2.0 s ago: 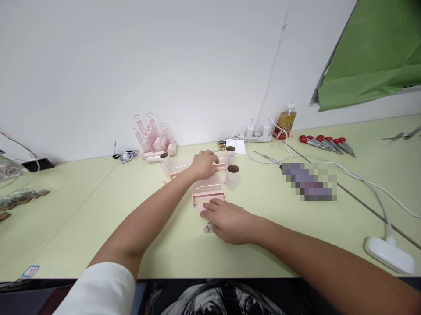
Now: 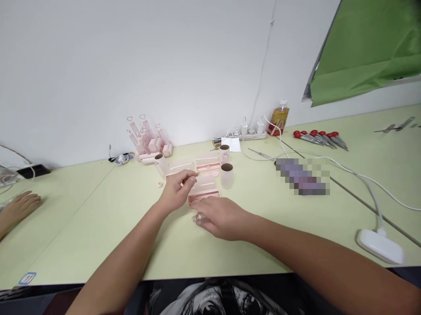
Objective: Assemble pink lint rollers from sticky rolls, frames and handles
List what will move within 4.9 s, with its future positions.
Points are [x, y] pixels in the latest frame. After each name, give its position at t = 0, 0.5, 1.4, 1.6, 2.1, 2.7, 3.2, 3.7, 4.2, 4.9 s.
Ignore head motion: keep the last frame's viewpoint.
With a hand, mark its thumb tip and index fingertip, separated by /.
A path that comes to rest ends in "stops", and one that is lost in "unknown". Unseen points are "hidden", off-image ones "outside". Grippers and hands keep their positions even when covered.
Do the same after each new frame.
white sticky roll: [227, 176] [227, 176] [227, 176] [227, 176] [227, 176] [227, 176] [227, 176] [227, 176] [227, 175] [253, 140]
clear pink handle tube: [199, 219] [198, 192] [168, 179] [188, 181] [221, 194] [224, 188] [226, 191] [230, 190] [225, 183] [226, 183]
pink heart-loop handle cap: hidden [209, 204] [202, 212] [207, 191] [240, 176] [234, 187] stops
left hand: [194, 176]/[198, 176] [189, 181]/[186, 186] [173, 166]/[173, 181] [189, 178]/[189, 183] [223, 196]/[221, 178] [228, 188]/[222, 169] [193, 174]/[192, 173] [234, 191]/[231, 189] [234, 187]/[223, 185] [212, 195]/[207, 200]
right hand: [201, 221]/[195, 214] [199, 208]/[206, 209] [200, 216]/[205, 217] [206, 199]/[203, 191] [239, 179]/[239, 180] [236, 194]/[237, 189] [240, 177]/[244, 174] [239, 164]/[239, 162] [230, 175]/[226, 173] [263, 142]/[265, 142]

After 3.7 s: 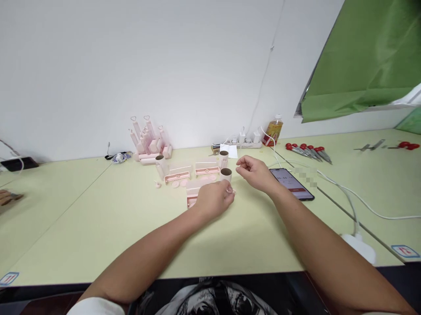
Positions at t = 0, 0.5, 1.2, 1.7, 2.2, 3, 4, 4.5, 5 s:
white sticky roll: [226, 178] [226, 178] [253, 146] [236, 175] [222, 184] [215, 183] [208, 184] [208, 184] [205, 188]
round pink end plug: hidden hidden hidden hidden [201, 187] [193, 188] [191, 186] [189, 185] [188, 186]
left hand: [232, 194]/[229, 192] [231, 190]/[221, 188] [211, 197]/[206, 201] [205, 211]/[205, 215] [198, 191]/[198, 194] [194, 179]/[192, 183] [189, 176]/[201, 177] [200, 190]/[199, 171] [197, 201]/[197, 178]
right hand: [238, 169]/[237, 167] [229, 178]/[225, 177] [261, 149]/[263, 150] [249, 171]/[254, 173] [236, 180]/[239, 184] [229, 182]/[232, 189] [218, 192]/[224, 192] [220, 193]/[225, 180] [216, 197]/[214, 186]

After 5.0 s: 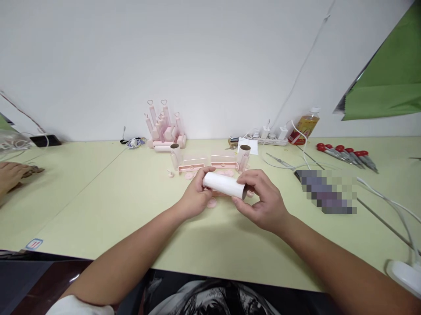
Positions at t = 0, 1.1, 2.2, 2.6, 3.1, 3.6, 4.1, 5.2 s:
white sticky roll: [225, 186] [226, 190] [207, 174] [210, 178] [226, 196] [225, 197] [222, 191] [218, 186]
round pink end plug: [211, 204] [211, 204] [220, 217] [224, 220] [249, 187] [240, 191] [232, 180] [226, 175]
left hand: [213, 197]/[215, 172] [213, 202]/[215, 164] [215, 186]/[207, 174] [218, 189]/[210, 179] [227, 213]/[225, 196] [230, 214]/[228, 196] [230, 208]/[229, 192] [223, 204]/[220, 167]
right hand: [237, 196]/[237, 185] [238, 197]/[236, 187] [220, 222]/[214, 218] [225, 225]/[224, 224] [250, 195]/[251, 188] [242, 200]/[238, 193] [230, 209]/[232, 177] [234, 207]/[229, 171]

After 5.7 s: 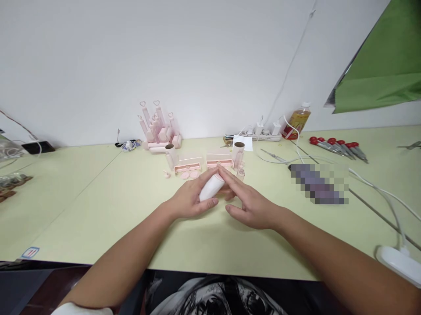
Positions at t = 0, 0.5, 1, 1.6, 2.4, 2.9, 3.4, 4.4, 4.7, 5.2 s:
white sticky roll: [211, 187] [196, 171] [205, 185] [204, 197] [204, 195] [208, 199] [211, 200] [209, 202] stops
pink roller frame: [223, 191] [223, 191] [212, 209] [209, 214] [210, 212] [211, 211] [220, 207] stops
round pink end plug: [218, 176] [198, 158] [211, 172] [216, 188] [217, 185] [220, 193] [219, 197] [215, 204] stops
left hand: [216, 201]/[218, 167] [205, 180]/[193, 155] [213, 190]/[211, 171] [211, 195]/[216, 187] [211, 196]/[217, 180] [212, 209]/[223, 185] [226, 212]/[217, 202] [220, 219]/[207, 203] stops
right hand: [229, 204]/[219, 168] [232, 207]/[231, 201] [231, 207]/[227, 208] [222, 209]/[222, 206] [219, 192]/[219, 198] [218, 188]/[214, 201] [217, 197]/[220, 203] [211, 208]/[217, 201] [211, 209]/[220, 203] [211, 211]/[220, 205]

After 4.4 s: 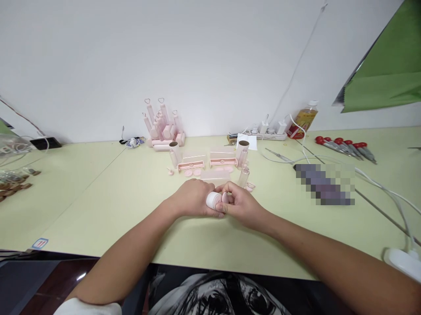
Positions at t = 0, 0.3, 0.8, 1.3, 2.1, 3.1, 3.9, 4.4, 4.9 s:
round pink end plug: [218, 202] [218, 203] [217, 204] [218, 199] [221, 194] hidden hidden hidden hidden
left hand: [224, 217]/[210, 201] [224, 218]/[210, 202] [223, 217]/[209, 202] [224, 210]/[209, 198] [225, 206]/[216, 194] [222, 209]/[217, 198] stops
right hand: [215, 206]/[221, 199] [215, 207]/[224, 201] [214, 209]/[224, 203] [216, 205]/[221, 200] [217, 204]/[217, 187] [215, 207]/[226, 205] stops

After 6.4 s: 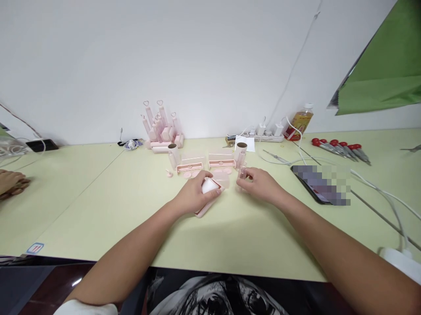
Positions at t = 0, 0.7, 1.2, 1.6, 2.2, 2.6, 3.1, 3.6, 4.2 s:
white sticky roll: [208, 187] [210, 196] [197, 185] [201, 190] [202, 194] [204, 196] [206, 190] [194, 195] [180, 201]
pink roller frame: [208, 206] [207, 212] [207, 188] [210, 193] [211, 197] [212, 199] [213, 195] [204, 234] [186, 229]
clear pink handle tube: [241, 179] [233, 183] [228, 187] [224, 196] [222, 198] [223, 199] [226, 199] [224, 198] [216, 199]
pink heart-loop handle cap: [251, 188] [251, 188] [251, 188] [251, 188] [251, 188] [251, 188] [242, 188] [233, 188] [227, 195]
left hand: [221, 190]/[212, 179] [220, 201]/[213, 193] [202, 166]/[203, 170] [207, 171]/[205, 175] [214, 182]/[211, 180] [216, 184]/[211, 182] [214, 185]/[209, 171] [216, 208]/[215, 205] [213, 205]/[211, 209]
right hand: [239, 180]/[242, 183] [227, 190]/[225, 184] [227, 195]/[223, 191] [221, 202]/[221, 204] [220, 204]/[218, 205] [220, 206]/[220, 208] [224, 197]/[223, 200] [230, 183]/[235, 189] [227, 197]/[236, 198]

